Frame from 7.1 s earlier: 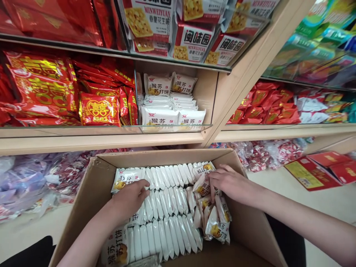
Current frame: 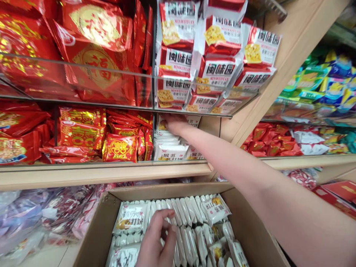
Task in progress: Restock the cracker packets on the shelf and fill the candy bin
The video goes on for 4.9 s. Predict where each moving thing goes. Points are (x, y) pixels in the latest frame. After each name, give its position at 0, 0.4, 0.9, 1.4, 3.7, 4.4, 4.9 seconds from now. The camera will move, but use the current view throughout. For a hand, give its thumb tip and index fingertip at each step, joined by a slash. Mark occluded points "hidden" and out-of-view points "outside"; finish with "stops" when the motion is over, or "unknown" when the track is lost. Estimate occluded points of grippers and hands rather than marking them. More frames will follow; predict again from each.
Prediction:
white soda cracker packet: hidden hidden (226, 233) (182, 230) (163, 124) (164, 125) (167, 124)
left hand: (174, 222)/(172, 214) (172, 219)/(169, 209) (181, 220)/(176, 209) (167, 214)/(173, 215) (174, 225)/(171, 212) (176, 247)/(185, 234) unknown
right hand: (162, 120)/(161, 114) (223, 263)/(211, 240) (244, 244)/(222, 228) (196, 204)/(200, 219) (163, 124)/(155, 114) (165, 127)/(162, 114) unknown

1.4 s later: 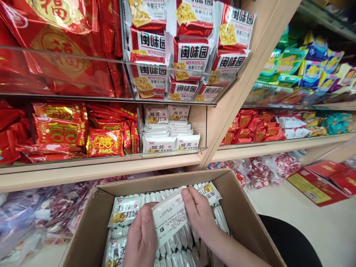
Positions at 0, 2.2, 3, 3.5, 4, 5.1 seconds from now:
white soda cracker packet: (170, 217) (150, 119) (152, 119) stops
white soda cracker packet: hidden hidden hidden hidden (196, 228) (182, 143)
left hand: (153, 203)/(161, 204) (162, 213)/(160, 202) (166, 233)/(175, 221) unknown
right hand: (183, 192)/(188, 206) (150, 119)/(142, 109) (152, 121)/(149, 108) unknown

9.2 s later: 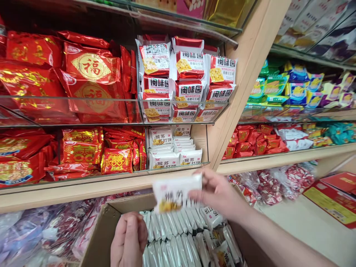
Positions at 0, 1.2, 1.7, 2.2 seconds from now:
white soda cracker packet: (177, 193) (181, 131) stops
right hand: (189, 194)/(191, 183) (170, 142)/(170, 129) (197, 211)/(189, 208) (185, 210)/(181, 213)

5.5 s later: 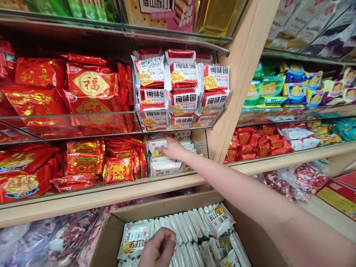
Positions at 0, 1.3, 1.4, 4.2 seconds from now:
white soda cracker packet: (135, 239) (176, 236) (176, 234) (163, 152)
left hand: (174, 233)/(174, 246) (173, 229)/(172, 226) (168, 222)/(169, 222) (178, 235)/(176, 228)
right hand: (158, 149)/(162, 137) (188, 214)/(182, 226) (190, 208)/(186, 224) (188, 252)/(186, 245)

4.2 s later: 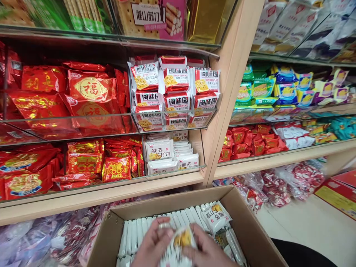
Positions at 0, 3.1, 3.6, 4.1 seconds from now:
white soda cracker packet: (179, 248) (159, 152) stops
right hand: (182, 244)/(181, 239) (168, 153)/(170, 142) (205, 259)/(197, 260) outside

